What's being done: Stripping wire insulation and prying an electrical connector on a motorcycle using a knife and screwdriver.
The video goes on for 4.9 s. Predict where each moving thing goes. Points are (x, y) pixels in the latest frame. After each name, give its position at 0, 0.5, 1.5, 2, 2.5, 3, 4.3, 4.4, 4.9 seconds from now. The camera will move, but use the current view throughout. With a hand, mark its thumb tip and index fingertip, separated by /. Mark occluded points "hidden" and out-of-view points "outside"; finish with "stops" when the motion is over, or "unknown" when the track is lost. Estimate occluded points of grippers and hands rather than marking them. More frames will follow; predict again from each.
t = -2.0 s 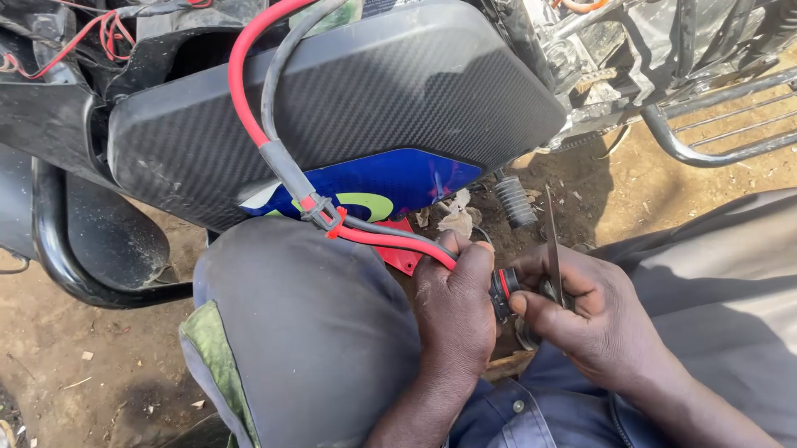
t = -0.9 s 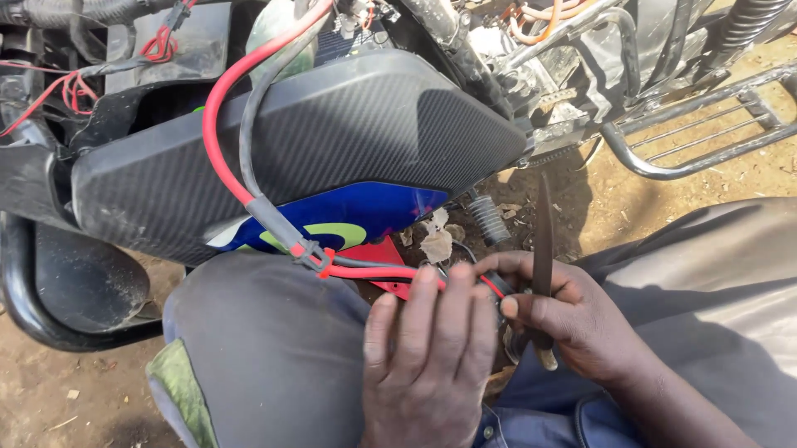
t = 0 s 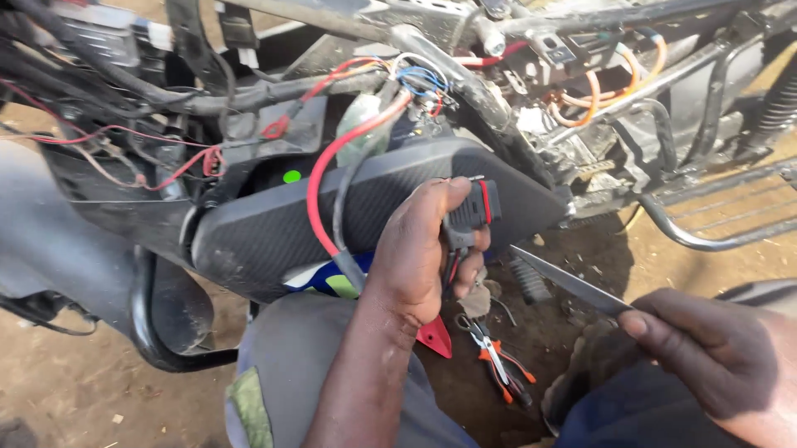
knife with black wrapped handle: (610, 305) (586, 302) (578, 301) (572, 298) (578, 299) (587, 298) (586, 304) stops
black electrical connector on red and black cable: (474, 205) (484, 235) (486, 251) (482, 235) (484, 229) (497, 255) (483, 246) (485, 247) (491, 256)
left hand: (461, 188)/(469, 210) (477, 204)/(486, 232) (483, 223)/(477, 245) (482, 216)/(472, 242) (481, 216)/(479, 235) (494, 235)/(488, 253) (472, 220)/(486, 240) (475, 221)/(475, 246) (485, 227)/(480, 248)
right hand: (628, 317)/(637, 350) (602, 308)/(631, 360) (593, 306)/(633, 346) (585, 310)/(630, 339) (593, 314)/(633, 341) (604, 308)/(660, 333) (600, 314)/(645, 368) (599, 314)/(652, 368) (594, 316)/(646, 363)

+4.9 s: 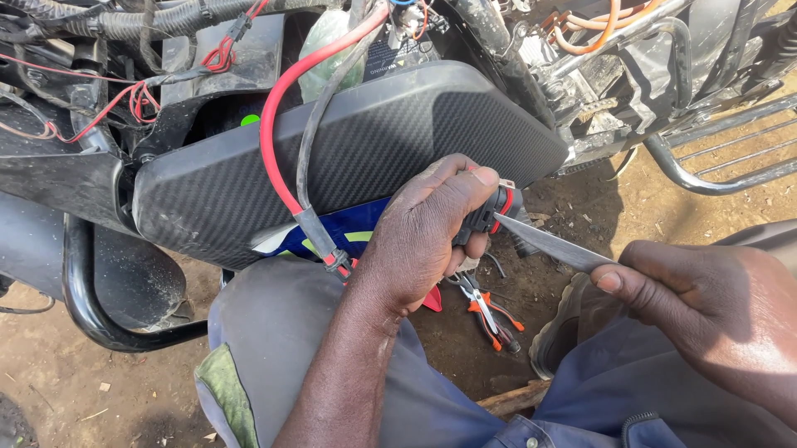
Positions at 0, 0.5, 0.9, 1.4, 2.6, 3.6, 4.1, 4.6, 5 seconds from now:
knife with black wrapped handle: (588, 261) (568, 245) (575, 260) (576, 262) (579, 260) (582, 255) (588, 253) (580, 254) (576, 250)
black electrical connector on red and black cable: (494, 209) (477, 179) (495, 188) (487, 199) (486, 205) (475, 174) (489, 183) (490, 202) (486, 186)
left hand: (488, 175)/(481, 200) (477, 165)/(463, 187) (490, 168)/(482, 192) (500, 189)/(481, 215) (480, 169)/(470, 209) (488, 195)/(472, 167) (491, 209)/(486, 178) (509, 236)/(484, 187) (499, 211)/(468, 174)
right hand: (603, 270)/(656, 318) (574, 262)/(621, 296) (582, 281)/(618, 309) (582, 279)/(630, 308) (595, 274)/(656, 318) (591, 279)/(639, 311) (604, 272)/(660, 321) (590, 268)/(643, 307) (576, 262)/(630, 318)

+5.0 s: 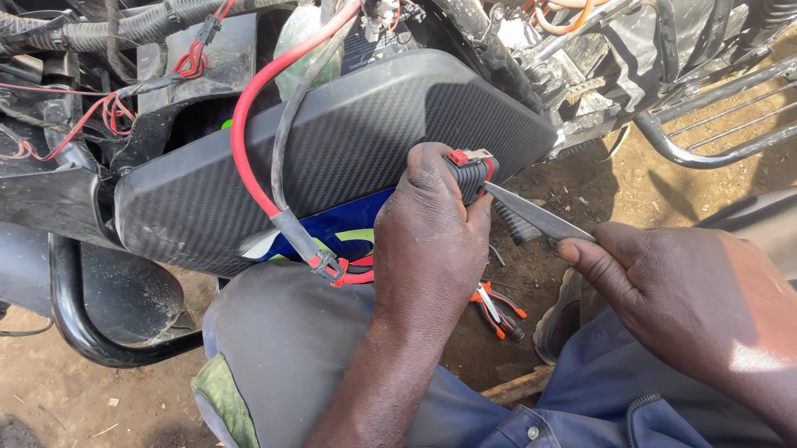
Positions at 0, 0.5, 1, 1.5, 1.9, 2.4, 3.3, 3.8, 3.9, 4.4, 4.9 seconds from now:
knife with black wrapped handle: (567, 233) (561, 235) (571, 213) (556, 173) (603, 177) (599, 154) (612, 192) (633, 169) (643, 178) (658, 161) (647, 166)
black electrical connector on red and black cable: (471, 174) (462, 168) (517, 235) (514, 241) (542, 247) (541, 193) (547, 243) (538, 213) (542, 221) (538, 231) (552, 220)
left hand: (486, 199)/(452, 163) (473, 178)/(438, 160) (535, 281)/(491, 214) (457, 229)/(445, 217) (476, 215)/(465, 233) (487, 261)/(437, 264) (622, 274)/(580, 187) (561, 212)/(510, 214) (570, 226)/(508, 229) (563, 275)/(498, 245) (492, 268)/(448, 262)
right hand: (567, 245)/(625, 298) (567, 259)/(622, 289) (542, 280)/(495, 189) (500, 292)/(483, 219) (542, 291)/(511, 231) (584, 200)/(529, 142) (579, 283)/(507, 210) (561, 250)/(516, 201) (563, 260)/(512, 205) (566, 251)/(526, 203) (611, 235)/(553, 175)

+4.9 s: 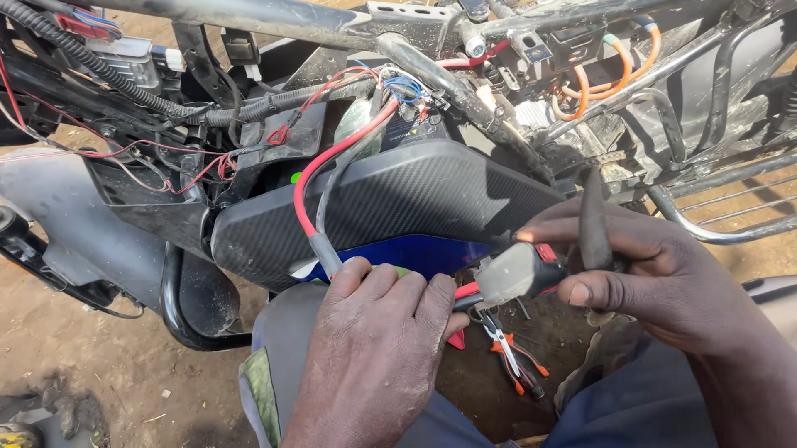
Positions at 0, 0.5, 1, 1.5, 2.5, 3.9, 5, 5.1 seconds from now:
knife with black wrapped handle: (595, 239) (559, 244) (586, 248) (547, 260) (574, 240) (561, 266) (574, 297) (570, 296)
black electrical connector on red and black cable: (521, 273) (509, 284) (508, 264) (525, 272) (525, 257) (511, 284) (496, 311) (498, 299)
left hand: (470, 304)/(438, 296) (474, 309)/(435, 325) (483, 331)/(458, 215) (518, 280)/(498, 264) (530, 260)/(483, 238) (476, 304)/(442, 307) (462, 278)/(471, 293) (466, 264)/(471, 291)
right hand: (563, 289)/(528, 238) (531, 287)/(543, 294) (527, 308)/(508, 283) (514, 296)/(544, 305) (528, 274)/(516, 250) (511, 319)/(483, 260) (488, 344)/(474, 292) (493, 327)/(478, 281)

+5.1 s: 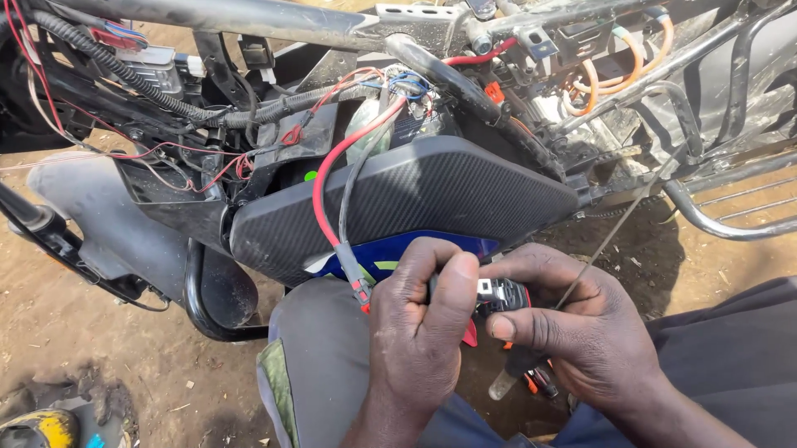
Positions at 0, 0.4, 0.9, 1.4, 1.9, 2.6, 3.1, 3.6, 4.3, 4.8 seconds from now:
knife with black wrapped handle: (569, 292) (573, 278) (569, 285) (584, 280) (555, 268) (525, 301) (535, 297) (498, 318) (590, 289) (582, 290)
black electrical connector on red and black cable: (497, 295) (503, 283) (503, 287) (506, 269) (503, 297) (517, 377) (513, 361) (507, 378) (538, 277) (545, 286)
left hand: (465, 261)/(470, 287) (458, 245)/(465, 274) (446, 265)/(448, 271) (527, 318)/(470, 226) (488, 318)/(444, 306) (465, 314)/(438, 317) (440, 339)/(392, 312) (423, 289)/(429, 298) (445, 300)/(413, 269) (489, 288)/(483, 257)
right hand: (492, 322)/(479, 277) (498, 305)/(493, 266) (499, 308)/(491, 268) (535, 274)/(524, 248) (516, 318)/(496, 268) (503, 340)/(468, 306) (507, 327)/(479, 322) (472, 378)/(453, 313) (561, 323)/(510, 261) (574, 277)/(519, 271)

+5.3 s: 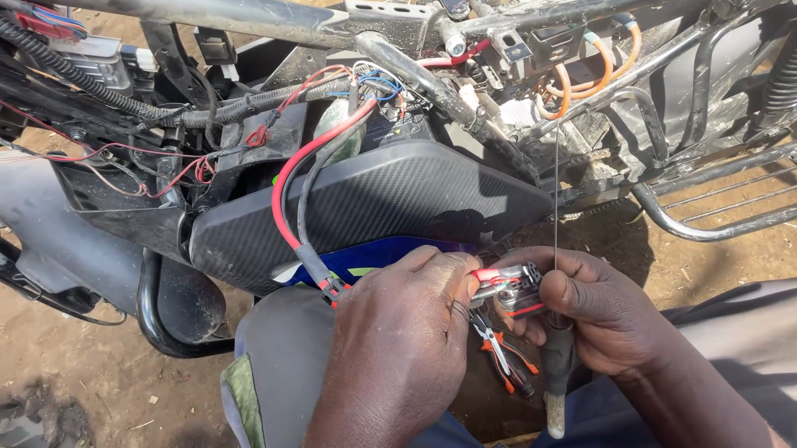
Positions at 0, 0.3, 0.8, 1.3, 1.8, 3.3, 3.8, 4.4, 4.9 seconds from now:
knife with black wrapped handle: (557, 292) (546, 299) (548, 291) (558, 274) (549, 278) (476, 349) (548, 341) (534, 322) (520, 321)
black electrical connector on red and black cable: (519, 289) (511, 297) (511, 296) (504, 288) (496, 287) (428, 362) (352, 251) (364, 267) (379, 280)
left hand: (467, 278)/(478, 271) (478, 282)/(479, 269) (471, 287)/(463, 297) (463, 313)/(477, 309) (470, 317)/(476, 333) (446, 376)/(387, 309) (296, 212)/(300, 142) (329, 228)/(366, 170) (357, 247)/(417, 196)
right hand: (553, 286)/(494, 276) (542, 295)/(483, 292) (538, 305)/(497, 274) (528, 320)/(497, 256) (518, 319)/(495, 262) (442, 383)/(439, 351) (545, 322)/(526, 330) (540, 335)/(512, 330) (534, 334)/(562, 359)

